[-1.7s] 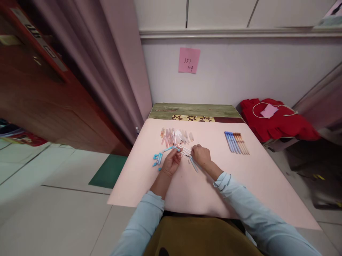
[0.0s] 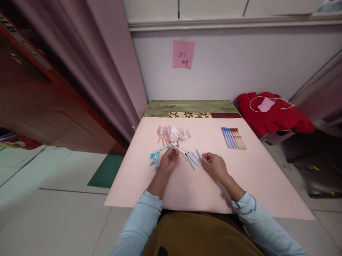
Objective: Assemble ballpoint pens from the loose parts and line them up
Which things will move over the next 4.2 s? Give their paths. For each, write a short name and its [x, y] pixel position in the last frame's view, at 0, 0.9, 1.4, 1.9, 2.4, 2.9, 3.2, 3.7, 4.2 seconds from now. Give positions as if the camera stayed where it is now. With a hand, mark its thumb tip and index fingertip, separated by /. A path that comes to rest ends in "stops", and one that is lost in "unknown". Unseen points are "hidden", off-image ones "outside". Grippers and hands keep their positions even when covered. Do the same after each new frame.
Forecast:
light blue pen barrel: [199, 156] [195, 158] [194, 158] [193, 157] [189, 155] stops
left hand: [172, 148]/[173, 145] [172, 147]/[173, 145] [172, 148]/[174, 145] [172, 147]/[174, 145] [174, 149]/[177, 147] [174, 147]/[175, 147] [177, 148]/[177, 148] [180, 149]/[180, 148] [182, 150]/[181, 149]
right hand: [203, 159]/[203, 158] [198, 166]/[197, 165] [198, 166]/[196, 164] [195, 164]/[194, 163] [190, 160]/[190, 159] [191, 159]/[191, 158] [192, 158]/[191, 157] [193, 156]/[192, 153] [193, 156]/[192, 156]

